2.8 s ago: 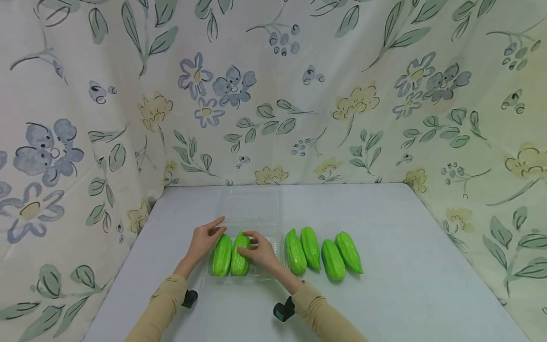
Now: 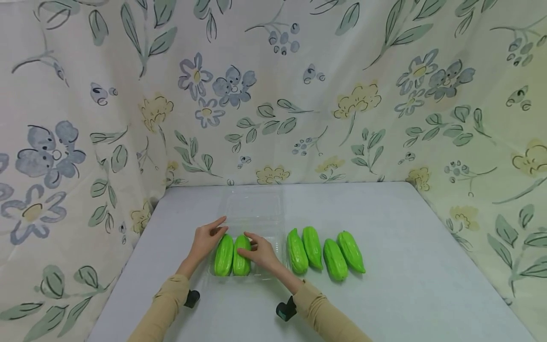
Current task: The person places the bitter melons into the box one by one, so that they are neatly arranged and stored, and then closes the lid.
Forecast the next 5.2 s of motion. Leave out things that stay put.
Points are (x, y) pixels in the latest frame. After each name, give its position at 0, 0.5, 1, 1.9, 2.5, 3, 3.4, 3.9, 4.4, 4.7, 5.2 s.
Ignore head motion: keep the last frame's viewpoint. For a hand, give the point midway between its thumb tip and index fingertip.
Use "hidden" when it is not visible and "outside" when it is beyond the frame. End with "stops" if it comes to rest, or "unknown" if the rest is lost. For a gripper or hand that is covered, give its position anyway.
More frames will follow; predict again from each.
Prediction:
right hand: (240, 242) (242, 243) (244, 241) (256, 236) (272, 231) (291, 229) (306, 228) (328, 221) (350, 217) (351, 223) (347, 234)

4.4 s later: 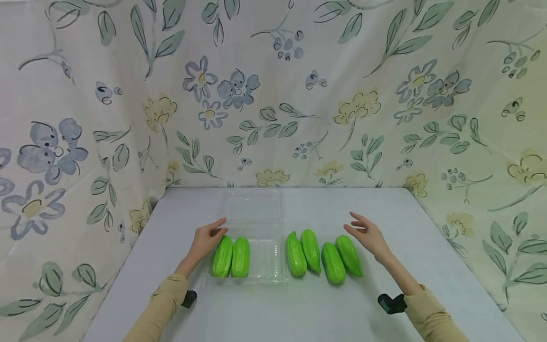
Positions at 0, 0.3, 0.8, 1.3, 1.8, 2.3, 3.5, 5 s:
green bitter melon with pointed tip: (349, 256) (349, 256) (349, 256) (349, 256) (349, 256) (349, 256) (349, 255) (351, 239)
right hand: (349, 221) (351, 226) (346, 237) (343, 244) (342, 244) (343, 244) (346, 242) (350, 226)

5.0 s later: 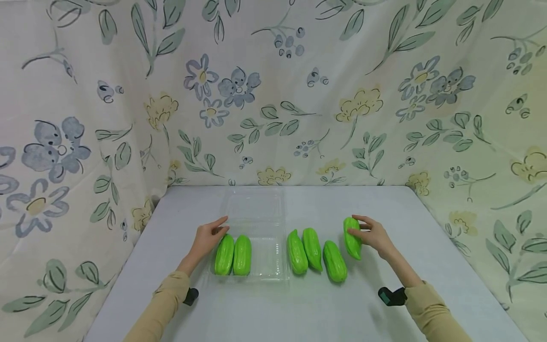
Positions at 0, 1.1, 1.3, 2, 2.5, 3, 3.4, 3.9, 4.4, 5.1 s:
green bitter melon with pointed tip: (352, 237) (335, 236) (332, 236) (318, 234) (307, 234) (297, 236) (288, 237) (278, 239) (270, 242) (266, 247)
right hand: (352, 224) (335, 221) (332, 221) (318, 220) (307, 220) (297, 221) (288, 222) (279, 224) (272, 227) (265, 233)

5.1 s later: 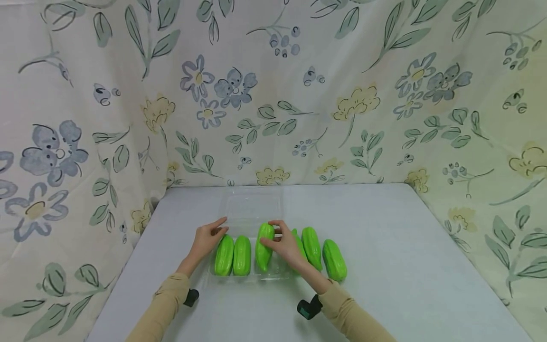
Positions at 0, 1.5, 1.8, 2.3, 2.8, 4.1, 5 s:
right hand: (264, 232) (256, 238) (256, 239) (255, 239) (255, 239) (255, 240) (259, 235)

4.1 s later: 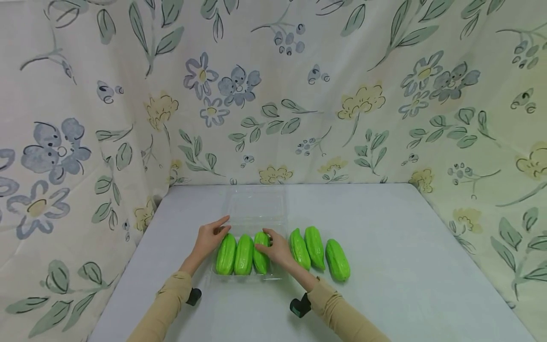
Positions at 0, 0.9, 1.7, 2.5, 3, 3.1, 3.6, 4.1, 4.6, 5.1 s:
right hand: (258, 239) (261, 235) (275, 231) (302, 226) (318, 227) (321, 227) (332, 232) (331, 244) (330, 249) (330, 250)

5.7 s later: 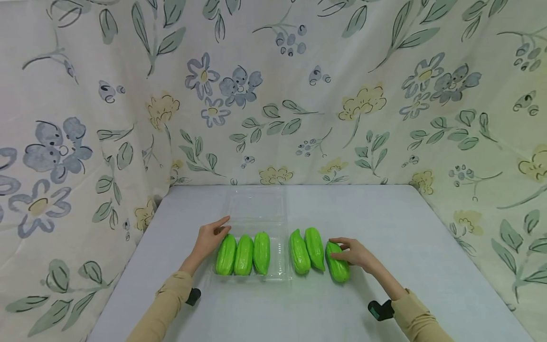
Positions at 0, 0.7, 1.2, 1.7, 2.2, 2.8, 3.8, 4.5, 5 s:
plump green bitter melon: (338, 261) (338, 262) (337, 257) (338, 246) (340, 239) (338, 234) (326, 234) (312, 237) (301, 240)
right hand: (331, 251) (330, 251) (331, 246) (336, 234) (339, 228) (336, 223) (325, 221) (311, 224) (301, 226)

